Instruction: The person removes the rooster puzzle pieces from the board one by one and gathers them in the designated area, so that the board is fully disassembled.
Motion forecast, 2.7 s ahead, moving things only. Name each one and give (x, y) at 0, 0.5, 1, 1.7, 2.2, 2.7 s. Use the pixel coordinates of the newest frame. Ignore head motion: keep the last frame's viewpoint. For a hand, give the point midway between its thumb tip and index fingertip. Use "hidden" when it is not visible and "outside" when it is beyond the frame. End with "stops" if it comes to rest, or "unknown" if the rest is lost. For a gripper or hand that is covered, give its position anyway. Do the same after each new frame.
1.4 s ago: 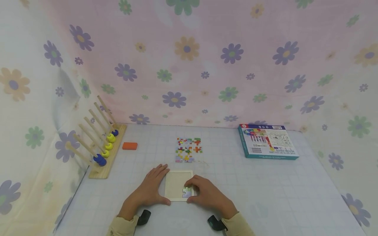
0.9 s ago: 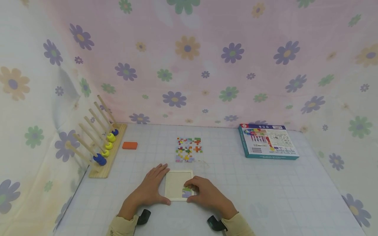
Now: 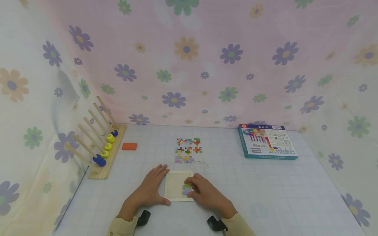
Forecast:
green and purple puzzle piece: (187, 189) (194, 175) (200, 161) stops
right hand: (189, 190) (197, 176) (202, 162) (201, 158) stops

